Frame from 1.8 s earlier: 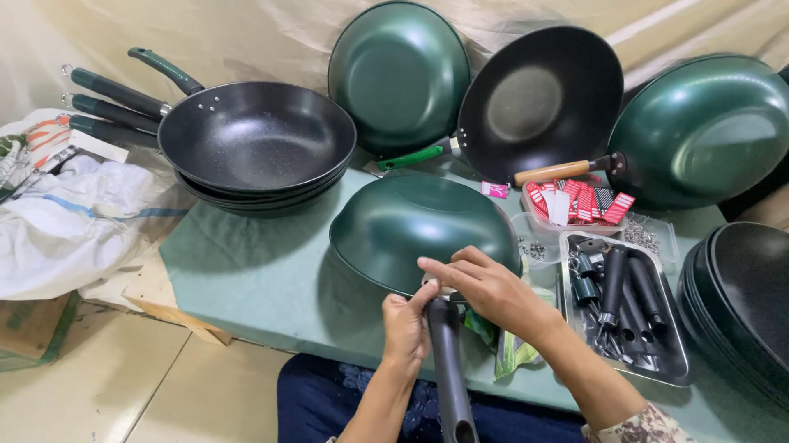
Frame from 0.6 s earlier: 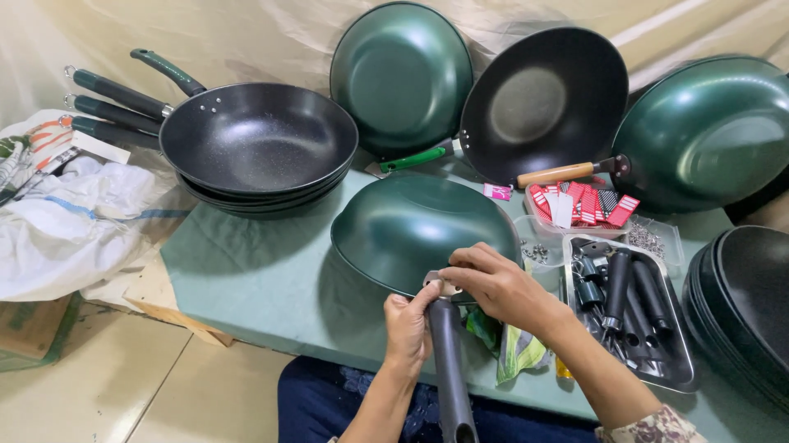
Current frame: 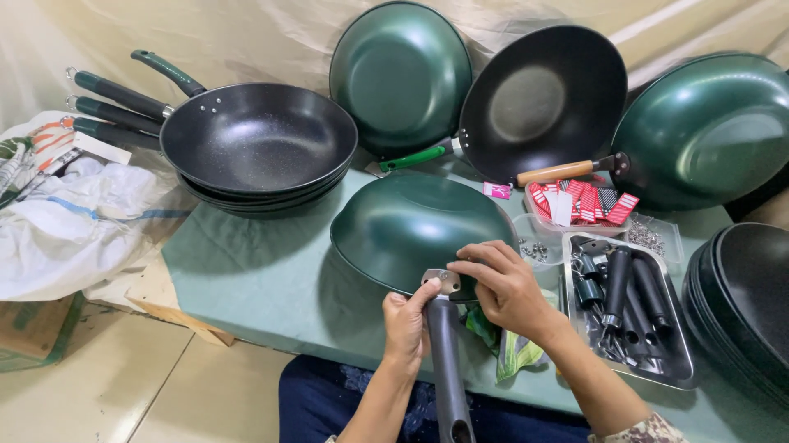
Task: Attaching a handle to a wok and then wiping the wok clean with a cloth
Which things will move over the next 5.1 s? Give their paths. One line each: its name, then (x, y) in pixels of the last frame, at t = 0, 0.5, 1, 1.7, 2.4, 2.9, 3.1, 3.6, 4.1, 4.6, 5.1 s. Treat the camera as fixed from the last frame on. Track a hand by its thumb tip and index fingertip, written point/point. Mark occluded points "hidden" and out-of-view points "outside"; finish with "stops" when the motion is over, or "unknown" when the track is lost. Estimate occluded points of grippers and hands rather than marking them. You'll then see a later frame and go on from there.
green wok: (422, 231) (420, 231) (420, 232) (420, 233) (420, 232) (423, 232) (424, 233) (420, 226) (418, 218) (417, 211) (417, 210)
black wok handle with metal bracket: (449, 364) (445, 365) (448, 366) (449, 368) (449, 366) (449, 364) (448, 361) (441, 352) (440, 338) (444, 317) (428, 310)
left hand: (438, 286)/(431, 281) (432, 288)/(426, 284) (435, 288)/(432, 286) (434, 287)/(431, 283) (434, 290)/(429, 285) (437, 288)/(431, 282) (436, 285)/(430, 279) (430, 278)/(423, 270) (430, 266)/(421, 255) (428, 251)/(420, 245) (419, 247)/(412, 245)
right hand: (482, 267)/(449, 267) (479, 274)/(458, 292) (451, 272)/(439, 274) (445, 273)/(437, 275) (439, 275)/(437, 275) (449, 273)/(444, 269) (525, 236)/(521, 231) (526, 250)/(522, 242) (522, 251)/(523, 248) (531, 230)/(531, 220) (465, 278)/(466, 271)

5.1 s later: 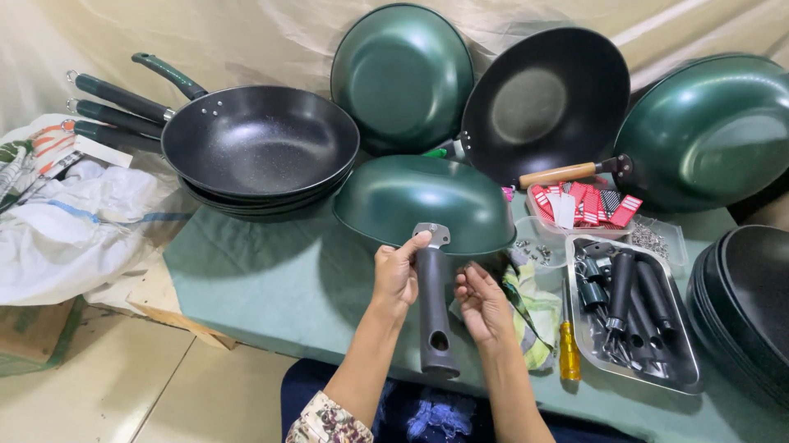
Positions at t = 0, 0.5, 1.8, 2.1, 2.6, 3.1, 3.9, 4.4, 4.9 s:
black wok handle with metal bracket: (434, 303) (448, 315) (443, 321) (445, 321) (437, 323) (439, 325) (440, 322) stops
left hand: (425, 240)/(419, 238) (439, 245)/(431, 237) (435, 248)/(428, 244) (436, 251)/(428, 244) (430, 254)/(423, 247) stops
right hand: (470, 271)/(471, 265) (456, 264)/(454, 257) (488, 273)/(478, 266) (562, 253)/(559, 247) (529, 259)/(521, 253) (527, 255)/(522, 248) (537, 228)/(538, 227) (461, 255)/(459, 243) (451, 253)/(447, 242)

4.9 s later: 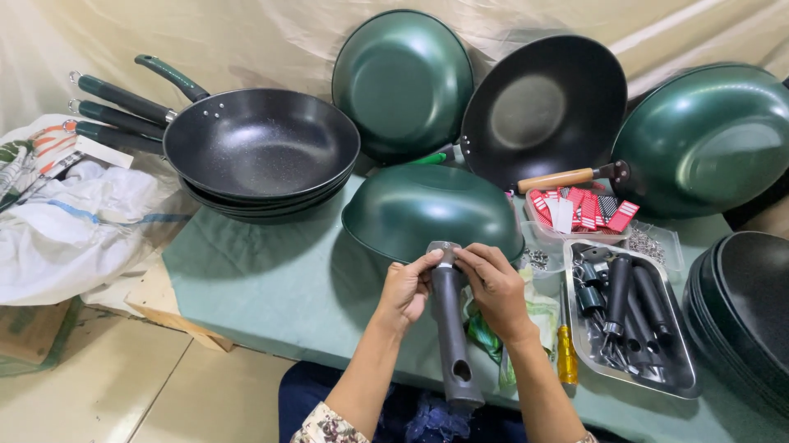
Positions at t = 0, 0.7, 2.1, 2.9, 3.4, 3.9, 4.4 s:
right hand: (459, 258)/(456, 247) (459, 258)/(458, 248) (487, 267)/(467, 251) (472, 264)/(467, 250) (460, 256)/(464, 256) (461, 256)/(459, 255) (455, 261)/(458, 256)

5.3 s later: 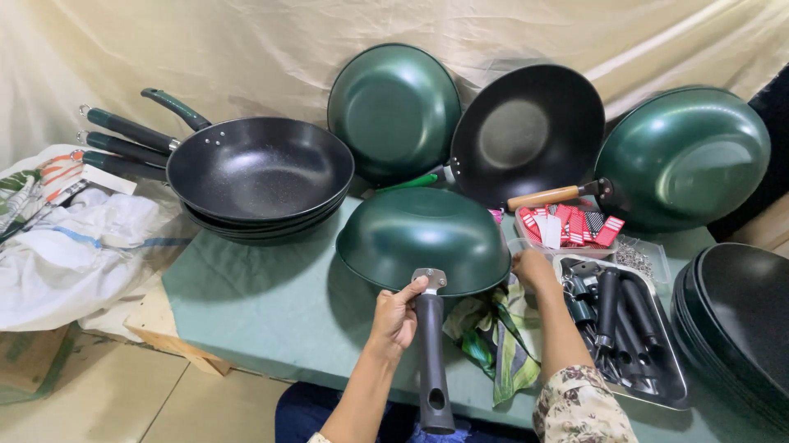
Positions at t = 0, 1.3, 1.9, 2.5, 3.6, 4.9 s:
left hand: (424, 284)/(419, 280) (420, 279)/(416, 286) (419, 278)/(404, 295) (417, 277)/(409, 282) (413, 281)/(406, 288) (421, 280)/(409, 292)
right hand: (514, 273)/(515, 265) (525, 280)/(524, 270) (439, 297)/(445, 288) (438, 298)/(441, 285) (440, 299)/(440, 279) (531, 254)/(530, 259)

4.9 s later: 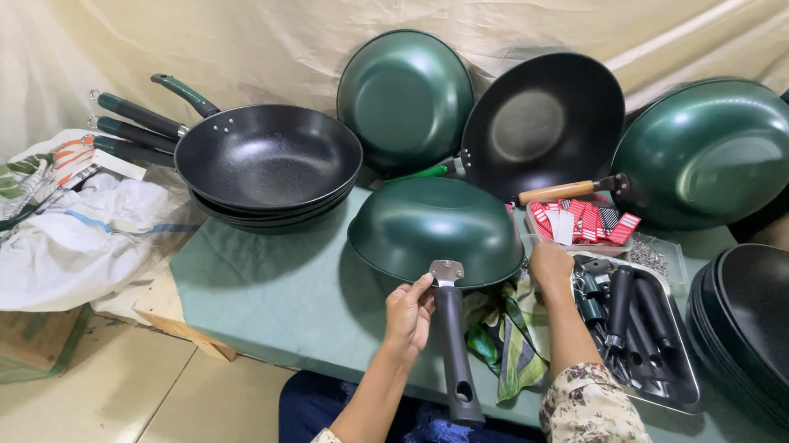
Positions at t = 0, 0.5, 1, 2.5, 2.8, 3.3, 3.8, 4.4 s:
black wok handle with metal bracket: (454, 343) (469, 342) stops
left hand: (430, 275)/(418, 287) (439, 275)/(429, 287) (438, 277)/(429, 287) (433, 271)/(427, 270) stops
right hand: (543, 252)/(542, 258) (546, 247)/(552, 247) (451, 273)/(445, 269) (433, 271)/(445, 271) (438, 275)/(437, 266) (466, 263)/(447, 274) (449, 266)/(439, 270) (434, 270)/(450, 272)

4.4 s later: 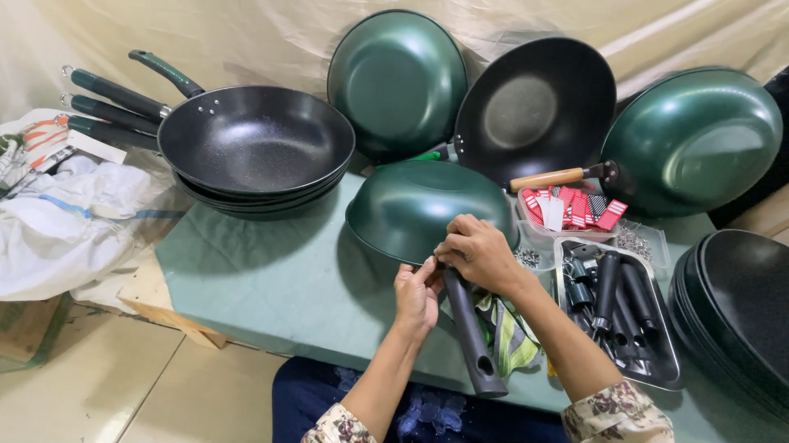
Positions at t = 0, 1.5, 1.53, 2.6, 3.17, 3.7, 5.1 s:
green wok: (430, 215) (397, 238) (396, 239) (386, 249) stops
black wok handle with metal bracket: (469, 322) (509, 326) (509, 325) (516, 288) stops
left hand: (432, 257)/(426, 252) (439, 293)/(436, 287) (439, 293)/(436, 287) (443, 299)/(449, 296) (532, 304)/(539, 294) (578, 239)/(582, 234) (568, 226)/(574, 226)
right hand: (435, 253)/(452, 255) (524, 345)/(499, 330) (526, 342)/(500, 328) (537, 292)/(509, 295) (558, 295)/(550, 286) (603, 229)/(601, 226) (601, 212)/(598, 211)

